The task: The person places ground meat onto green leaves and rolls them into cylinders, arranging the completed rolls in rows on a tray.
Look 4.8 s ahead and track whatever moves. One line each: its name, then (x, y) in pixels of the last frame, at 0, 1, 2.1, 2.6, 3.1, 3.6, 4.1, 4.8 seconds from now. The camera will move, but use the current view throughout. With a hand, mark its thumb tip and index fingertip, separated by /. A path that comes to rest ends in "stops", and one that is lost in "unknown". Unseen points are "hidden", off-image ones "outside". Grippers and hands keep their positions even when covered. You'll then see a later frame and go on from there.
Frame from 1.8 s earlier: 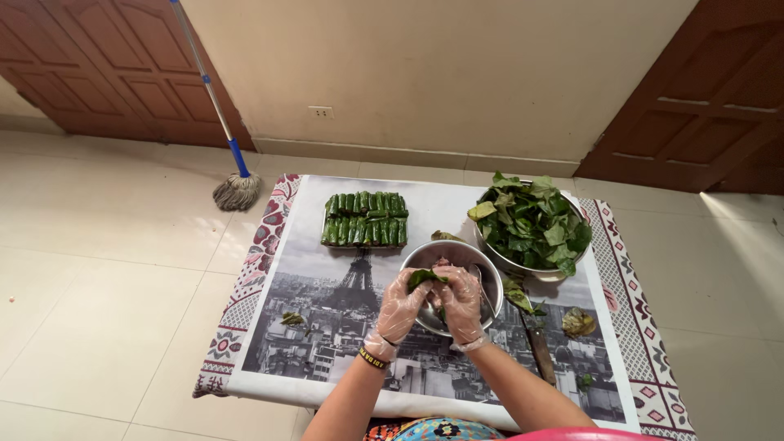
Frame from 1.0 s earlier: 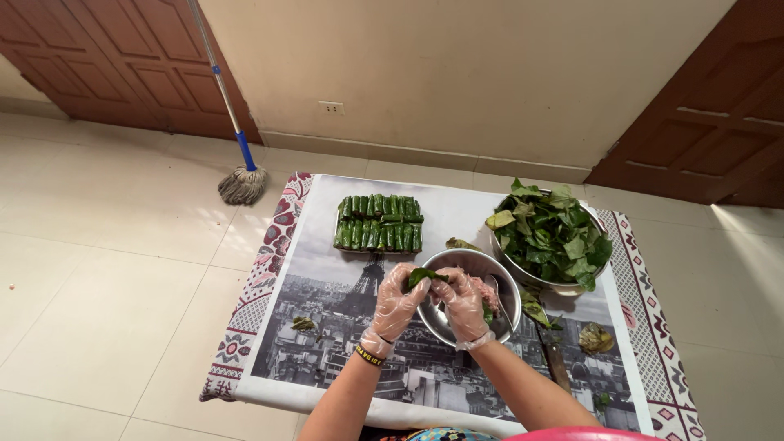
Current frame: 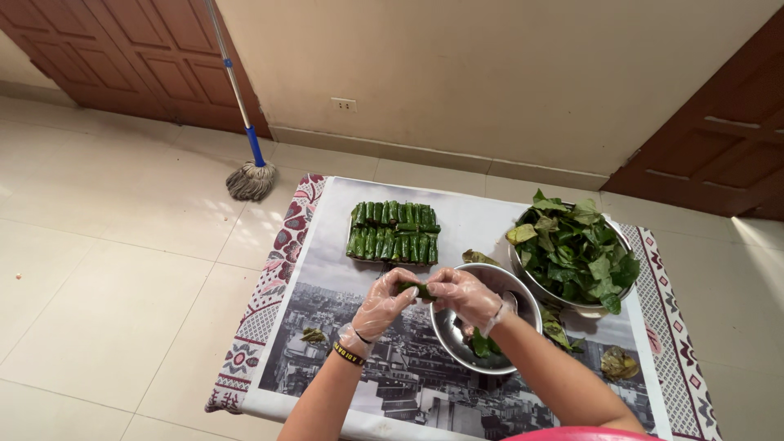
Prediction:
rolled green leaf with meat filling: (416, 290) (408, 282) (379, 230) (375, 229) (378, 231) (376, 230) (374, 231) (384, 231)
left hand: (416, 292)/(418, 285) (412, 280)/(411, 279) (394, 276)/(384, 254) (394, 276)/(384, 255) (393, 276)/(385, 255) (393, 274)/(384, 255) (393, 273)/(385, 255) (390, 248)/(380, 230)
right hand: (431, 285)/(431, 285) (421, 290)/(421, 281) (381, 233)/(381, 231) (381, 233)/(378, 231) (384, 220)/(382, 218) (381, 235)/(378, 224) (385, 236)/(383, 236) (395, 218)/(396, 218)

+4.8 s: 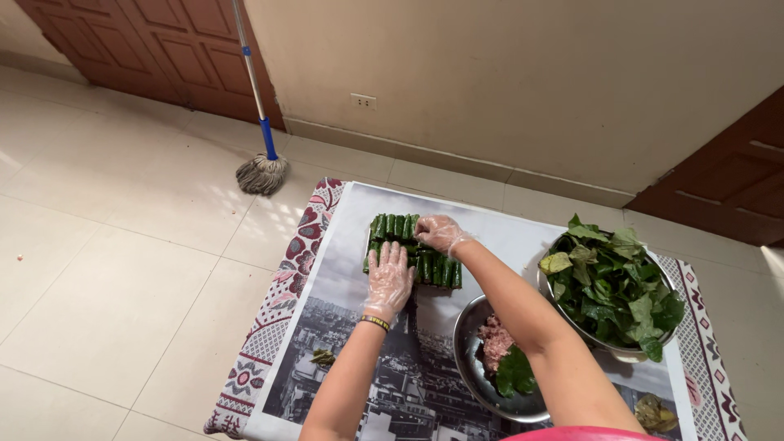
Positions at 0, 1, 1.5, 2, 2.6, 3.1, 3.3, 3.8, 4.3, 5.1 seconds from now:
small green leaf: (513, 372) (513, 372) (514, 377) (526, 365) (507, 347) (493, 336) (493, 333) (515, 341) (532, 361) (532, 345)
large green leaf: hidden hidden hidden hidden hidden (597, 285) (590, 289) (566, 340) (553, 374) (548, 347)
left hand: (412, 267)/(402, 247) (512, 343)/(509, 330) (516, 366)/(536, 362) (538, 366)/(542, 360) (514, 343)/(514, 334) (499, 333)/(493, 320) (496, 330)/(493, 320) (522, 339)/(518, 326) (555, 355)/(546, 341) (540, 336)/(540, 326)
right hand: (418, 235)/(418, 234) (619, 348)/(612, 346) (642, 398)/(631, 393) (596, 384)/(589, 358) (538, 362)/(537, 358) (593, 302)/(592, 298) (605, 290)/(601, 290) (574, 326)/(578, 326) (554, 341)/(551, 338) (553, 362)/(554, 350)

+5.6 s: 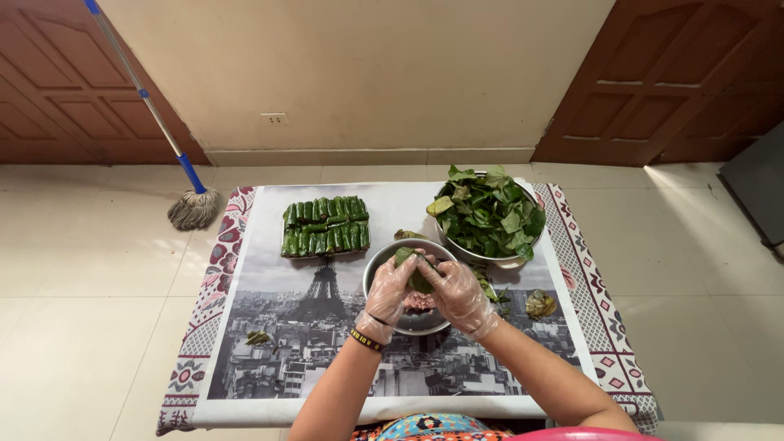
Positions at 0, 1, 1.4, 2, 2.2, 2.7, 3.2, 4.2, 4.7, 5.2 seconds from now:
large green leaf: (419, 268) (455, 294) (467, 298) (466, 293) (451, 284) (432, 274) (469, 305) (443, 289) (434, 292) (437, 294)
knife with wooden handle: hidden (497, 309) (489, 304) (495, 283) (500, 284) (510, 297) (494, 300) (510, 320) stops
left hand: (411, 257)/(422, 253) (455, 281)/(455, 273) (468, 285)/(473, 280) (462, 278)/(470, 281) (448, 267)/(455, 261) (432, 266)/(437, 253) (475, 300)/(480, 293) (442, 284)/(447, 269) (437, 285)/(438, 275) (440, 289)/(441, 278)
right hand: (439, 280)/(416, 257) (508, 335)/(504, 313) (488, 309)/(481, 284) (482, 294)/(488, 271) (500, 296)/(506, 276) (516, 300)/(496, 293) (504, 298)/(478, 287) (452, 295)/(453, 287) (453, 311)/(446, 291) (456, 312)/(457, 288)

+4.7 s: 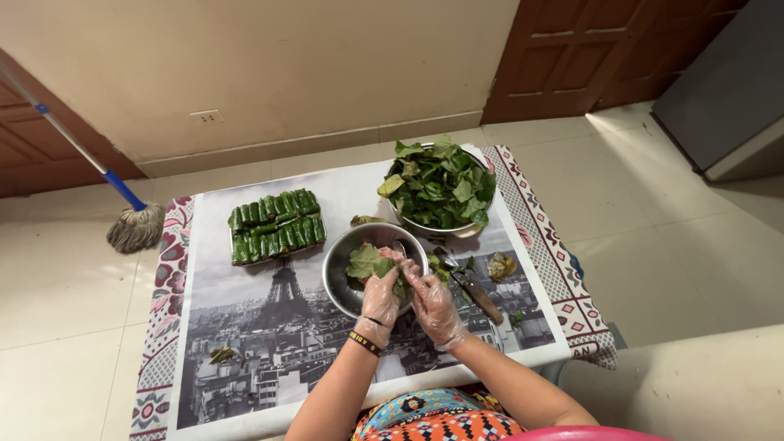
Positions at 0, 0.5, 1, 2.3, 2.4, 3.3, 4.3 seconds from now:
small green leaf: (363, 261) (363, 261) (363, 261) (371, 259) (371, 258) (426, 248) (387, 281)
large green leaf: (394, 276) (398, 277) (392, 272) (457, 260) (472, 257) (449, 267) (460, 257)
left hand: (398, 268)/(397, 258) (402, 271)/(401, 260) (401, 266)/(400, 258) (355, 255)/(347, 243) (355, 252)/(351, 241) (412, 254)/(407, 240) (383, 232)/(378, 232)
right hand: (415, 291)/(405, 273) (419, 292)/(415, 269) (415, 303)/(407, 278) (461, 264)/(459, 258) (476, 261)/(483, 252) (457, 264)/(455, 252) (465, 255)/(464, 247)

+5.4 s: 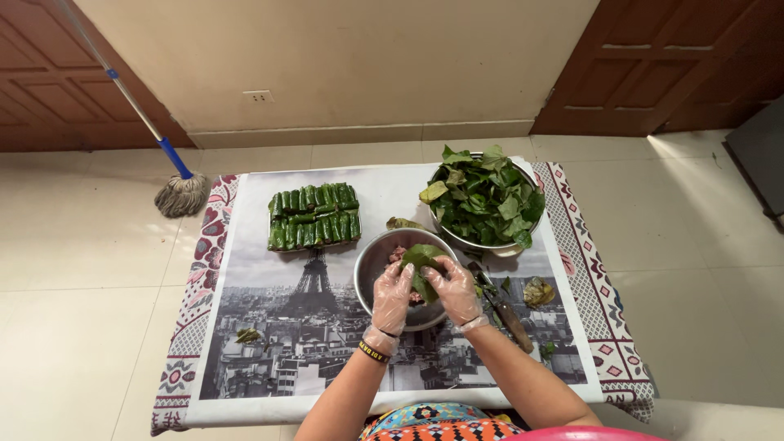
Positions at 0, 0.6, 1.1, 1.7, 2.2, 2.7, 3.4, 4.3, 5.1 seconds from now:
large green leaf: (424, 263) (405, 259) (424, 263) (425, 261) (425, 260) (422, 262) (423, 258) (418, 258) (424, 254)
left hand: (410, 268)/(416, 261) (389, 259)/(390, 256) (412, 265)/(413, 257) (415, 258)/(402, 243) (416, 263)/(411, 256) (415, 266)/(417, 253) (410, 264)/(418, 253) (409, 258)/(407, 254) (416, 262)/(418, 251)
right hand: (426, 270)/(427, 264) (457, 261)/(453, 262) (427, 270)/(430, 266) (437, 266)/(437, 263) (442, 260)/(421, 253) (430, 264)/(426, 252) (442, 253)/(430, 248) (440, 256)/(432, 250) (421, 265)/(424, 247)

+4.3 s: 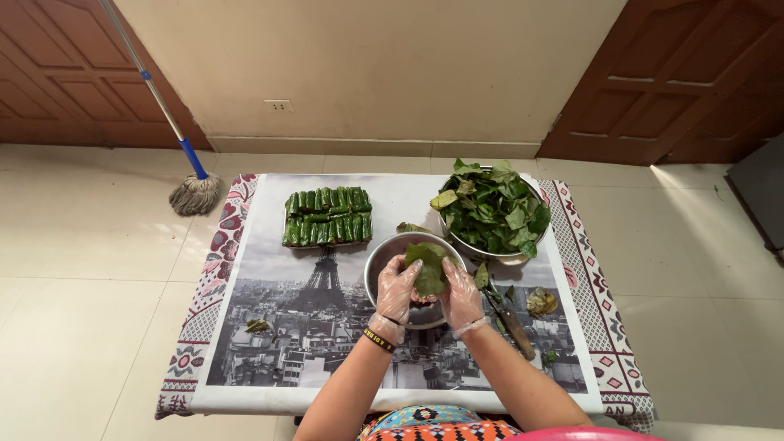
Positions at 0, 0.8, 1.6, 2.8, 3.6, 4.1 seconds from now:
small green leaf: (426, 271) (430, 264) (424, 263) (416, 269) (405, 241) (371, 261)
large green leaf: (426, 263) (433, 259) (424, 258) (415, 264) (405, 237) (370, 257)
left hand: (418, 263)/(416, 259) (424, 267)/(427, 256) (415, 260)/(414, 252) (417, 266)/(418, 256) (405, 241)/(409, 237) (370, 254)/(375, 248)
right hand: (448, 262)/(440, 256) (429, 270)/(433, 253) (432, 268)/(435, 249) (437, 253)/(429, 245) (410, 263)/(416, 215) (413, 288)/(398, 279)

